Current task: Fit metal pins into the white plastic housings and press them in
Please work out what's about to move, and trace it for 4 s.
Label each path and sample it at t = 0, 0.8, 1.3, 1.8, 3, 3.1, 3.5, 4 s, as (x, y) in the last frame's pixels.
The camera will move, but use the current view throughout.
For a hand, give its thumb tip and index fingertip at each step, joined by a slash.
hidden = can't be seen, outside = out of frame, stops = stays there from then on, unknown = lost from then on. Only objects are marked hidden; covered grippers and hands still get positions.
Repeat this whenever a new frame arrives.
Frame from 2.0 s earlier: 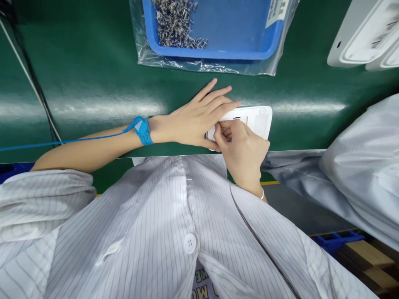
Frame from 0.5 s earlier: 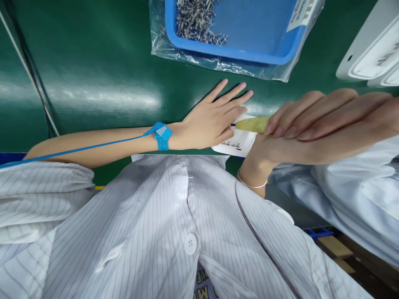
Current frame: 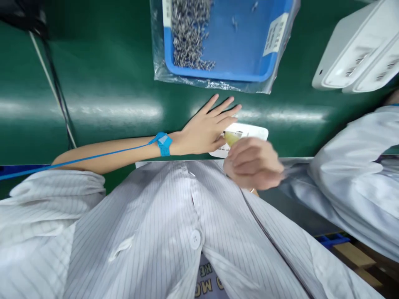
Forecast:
white plastic housing: (240, 139) (279, 134) hidden hidden hidden hidden hidden hidden
white plastic housing: (346, 51) (346, 51) (346, 51) hidden (239, 126) (240, 126) stops
yellow-handled pressing tool: (233, 139) (260, 91) (273, 67) hidden hidden hidden hidden (259, 135)
left hand: (226, 137)/(238, 122) (241, 139)/(262, 54) unknown
right hand: (279, 167)/(241, 167) (252, 26)/(252, 24) (233, 12)/(229, 28) unknown

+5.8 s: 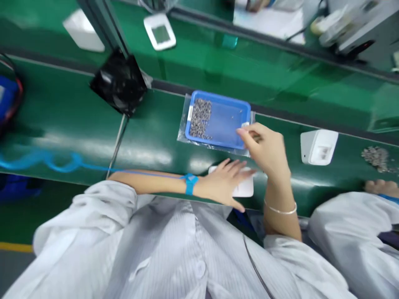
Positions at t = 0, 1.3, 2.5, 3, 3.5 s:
white plastic housing: (236, 181) (190, 42) stops
white plastic housing: (319, 147) (330, 141) (242, 176) (241, 176) (235, 179)
left hand: (239, 198)/(254, 169) (223, 176)/(240, 174) (224, 190)/(243, 166) (226, 189)/(243, 167) (225, 174)/(235, 164)
right hand: (242, 136)/(237, 137) (329, 146)/(329, 144) (224, 174)/(225, 176) (224, 172)/(224, 175) (293, 157)/(251, 166)

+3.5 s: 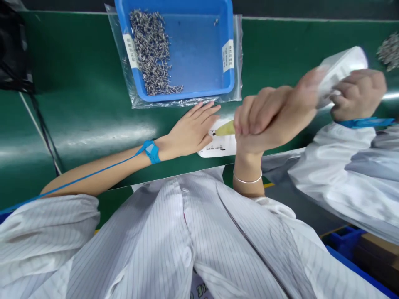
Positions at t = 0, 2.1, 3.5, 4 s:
white plastic housing: (340, 73) (340, 73) outside (234, 135)
left hand: (210, 135)/(220, 119) (229, 148)/(241, 112) (208, 143)/(237, 143) (205, 140)/(221, 122)

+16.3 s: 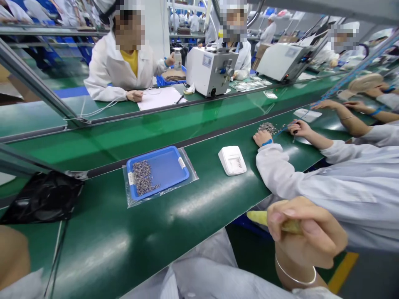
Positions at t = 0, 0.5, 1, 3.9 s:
white plastic housing: (233, 160) (233, 160) (233, 160) (185, 218)
right hand: (299, 217)/(286, 213) (231, 174)/(228, 168) (227, 180)/(229, 172) (174, 207)/(173, 201)

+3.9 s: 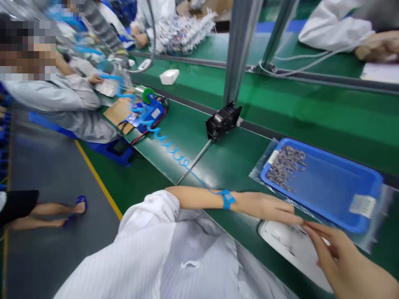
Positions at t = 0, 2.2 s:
white plastic housing: (294, 248) (305, 249)
left hand: (292, 221)/(292, 225) (295, 234)/(306, 225)

